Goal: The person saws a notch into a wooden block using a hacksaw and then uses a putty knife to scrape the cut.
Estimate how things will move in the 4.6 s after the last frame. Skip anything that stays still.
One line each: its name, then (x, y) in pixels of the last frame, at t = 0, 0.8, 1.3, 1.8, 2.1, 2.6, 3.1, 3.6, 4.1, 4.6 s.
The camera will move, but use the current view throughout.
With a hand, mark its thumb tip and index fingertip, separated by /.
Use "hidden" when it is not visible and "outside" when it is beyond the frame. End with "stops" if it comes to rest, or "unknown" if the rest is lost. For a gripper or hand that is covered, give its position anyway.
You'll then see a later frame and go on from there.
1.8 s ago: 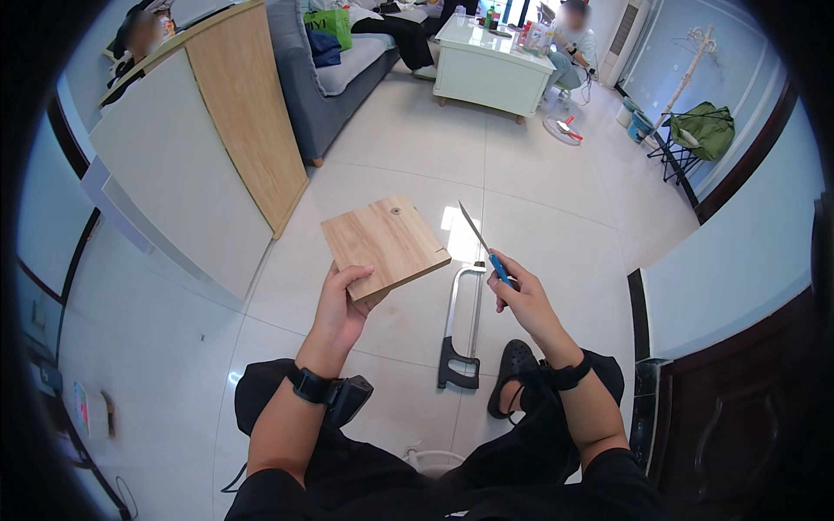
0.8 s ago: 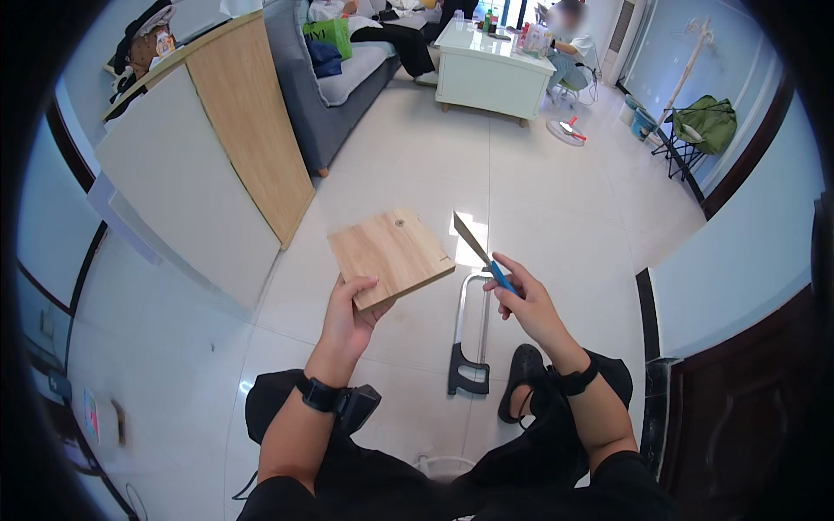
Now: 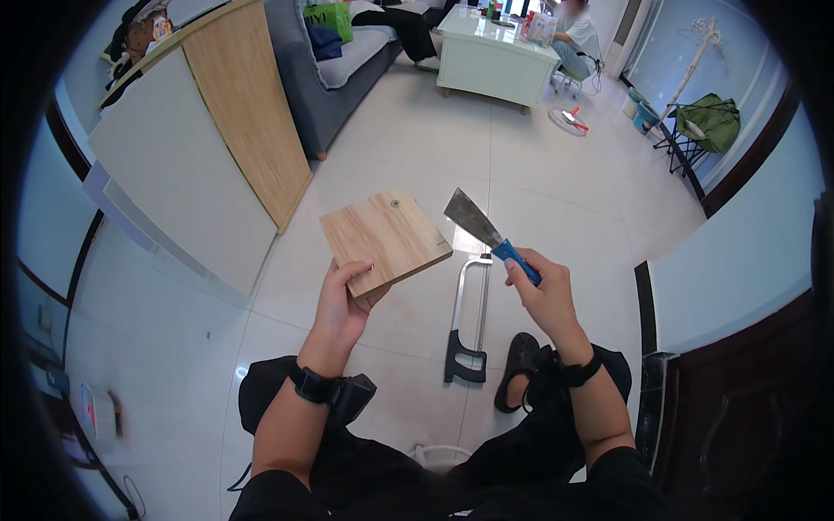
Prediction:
square wooden block: (386, 241) (370, 233) (355, 228) (365, 249) (373, 259) (371, 247) (379, 241) stops
putty knife with blue handle: (496, 242) (487, 261) (482, 274) (485, 302) (483, 311) (484, 304) (488, 297) (493, 309) stops
left hand: (369, 260)/(361, 245) (354, 249)/(348, 234) (340, 243)/(329, 228) (352, 269)/(343, 244) (358, 278)/(351, 253) (354, 271)/(341, 246) (361, 266)/(337, 236) (364, 282)/(335, 235) (360, 276)/(339, 239) (356, 274)/(335, 239)
right hand: (513, 263)/(507, 253) (500, 276)/(501, 262) (499, 288)/(498, 274) (501, 317)/(499, 299) (500, 324)/(496, 305) (493, 325)/(500, 296) (475, 322)/(492, 282) (466, 335)/(483, 293) stops

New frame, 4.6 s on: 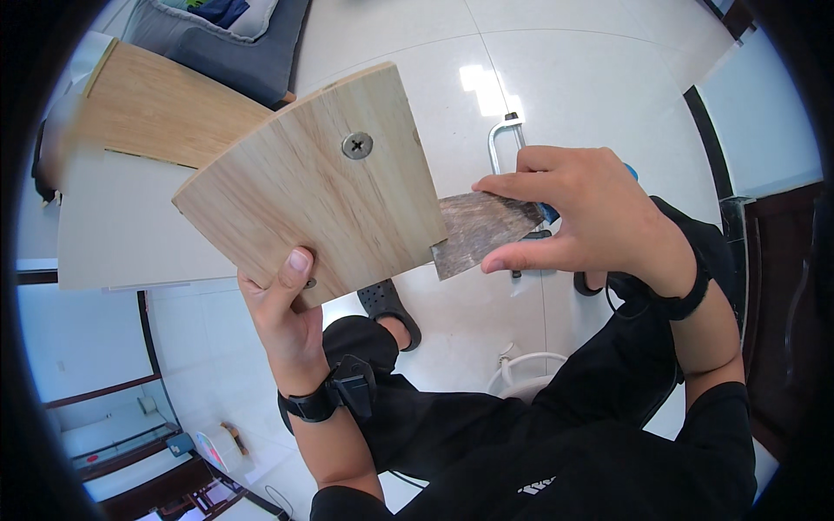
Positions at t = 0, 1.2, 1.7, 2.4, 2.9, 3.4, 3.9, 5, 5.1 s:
square wooden block: (322, 189) (262, 206) (301, 198) (315, 205) (306, 200) stops
putty knife with blue handle: (528, 214) (549, 191) (534, 232) (557, 251) (559, 251) (553, 264) (540, 257) (551, 271) (549, 272)
left hand: (295, 253)/(270, 211) (235, 237)/(236, 227) (260, 237)/(263, 212) (269, 242)/(279, 212) (253, 241)/(274, 208) (254, 246)/(274, 207) (266, 243)/(273, 211) (258, 240)/(273, 206) (259, 241)/(273, 207)
right hand: (491, 275)/(504, 192) (510, 238)/(529, 165) (505, 301)/(499, 219) (549, 326)/(512, 236) (549, 345)/(500, 231) (546, 336)/(503, 249) (522, 336)/(502, 242) (527, 359)/(524, 257) (529, 362)/(521, 257)

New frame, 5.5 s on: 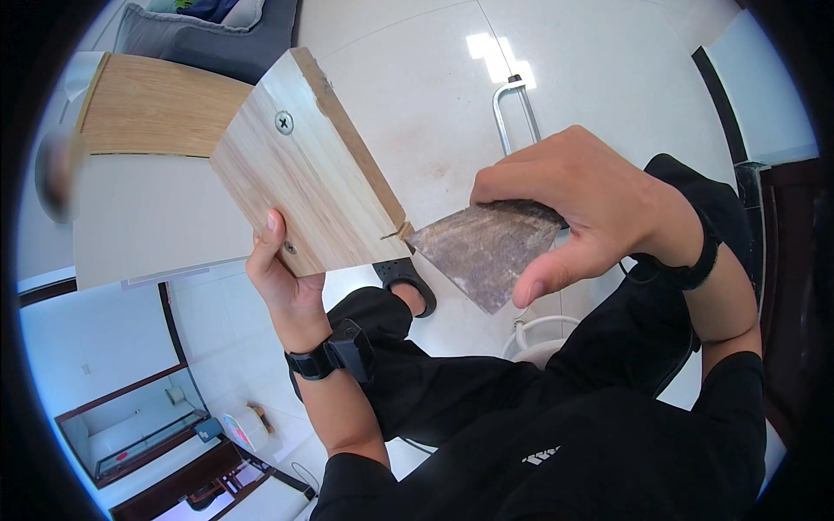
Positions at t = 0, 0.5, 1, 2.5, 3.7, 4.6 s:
square wooden block: (306, 177) (306, 181) (284, 199) (363, 147) (351, 167) (355, 176)
putty knife with blue handle: (538, 224) (540, 226) (523, 175) (520, 173) (514, 195) (511, 207)
left hand: (262, 215)/(276, 181) (261, 223)/(275, 181) (251, 238)/(265, 192) (338, 183)/(341, 161) (318, 208)/(325, 177) (325, 215)/(331, 186)
right hand: (514, 321)/(511, 214) (521, 326)/(515, 223) (481, 227)/(525, 172) (486, 212)/(503, 172) (481, 247)/(491, 184) (480, 254)/(494, 192)

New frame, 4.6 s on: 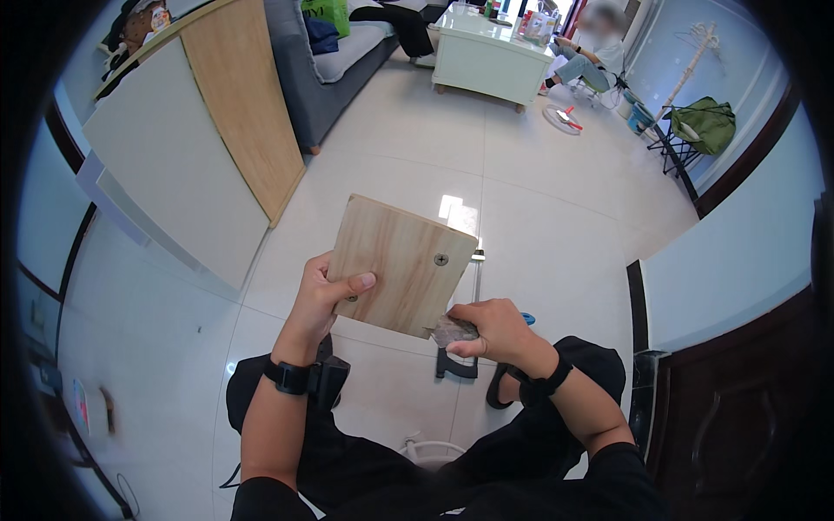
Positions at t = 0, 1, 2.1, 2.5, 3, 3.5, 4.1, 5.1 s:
square wooden block: (400, 266) (401, 250) (383, 241) (387, 250) (376, 246) (372, 224) (410, 253) (397, 269)
putty knife with blue handle: (469, 331) (481, 311) (489, 295) (483, 301) (477, 301) (489, 287) (499, 316) (455, 291)
left hand: (372, 277)/(373, 262) (375, 261)/(376, 250) (355, 245)/(358, 234) (360, 253)/(361, 238) (346, 246)/(350, 236) (329, 227)/(343, 217) (371, 242)/(394, 239) (416, 304)/(424, 313)
right hand: (443, 352)/(456, 320) (458, 339)/(456, 296) (496, 297)/(492, 284) (490, 303)/(497, 290) (463, 307)/(480, 302) (477, 295)/(496, 291) (476, 319)/(488, 311) (440, 295)/(436, 323)

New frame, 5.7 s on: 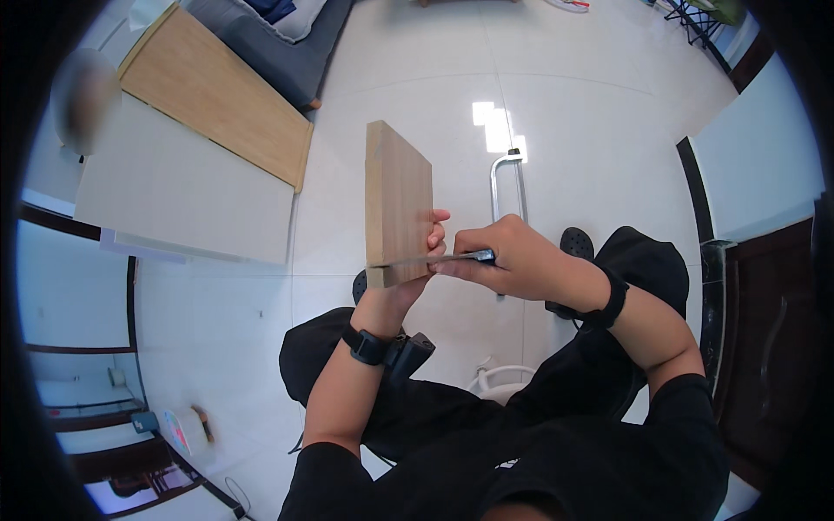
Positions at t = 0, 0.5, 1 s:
square wooden block: (396, 204) (326, 228) (344, 236)
putty knife with blue handle: (459, 257) (455, 302) (457, 307)
left hand: (411, 212)/(441, 217) (342, 205)/(391, 221) (352, 217)/(403, 232)
right hand: (446, 277)/(460, 267) (462, 348)/(455, 281) (471, 358)/(463, 291)

